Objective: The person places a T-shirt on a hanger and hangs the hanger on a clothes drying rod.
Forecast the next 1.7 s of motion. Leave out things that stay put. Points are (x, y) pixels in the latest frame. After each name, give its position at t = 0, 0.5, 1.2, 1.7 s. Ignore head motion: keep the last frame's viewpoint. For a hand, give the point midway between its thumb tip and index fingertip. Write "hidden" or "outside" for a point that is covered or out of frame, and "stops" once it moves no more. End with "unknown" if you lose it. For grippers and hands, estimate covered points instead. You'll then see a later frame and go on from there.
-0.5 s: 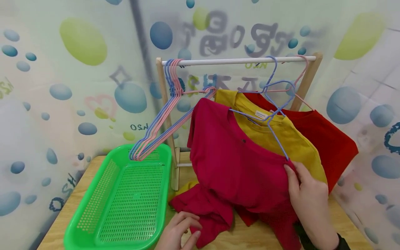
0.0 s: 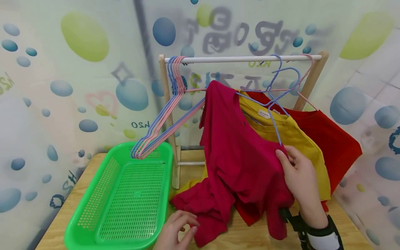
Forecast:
magenta T-shirt: (239, 161) (239, 149) (238, 137) hidden
blue plastic hanger: (269, 106) (268, 89) (264, 68) hidden
right hand: (282, 149) (285, 126) (281, 105) unknown

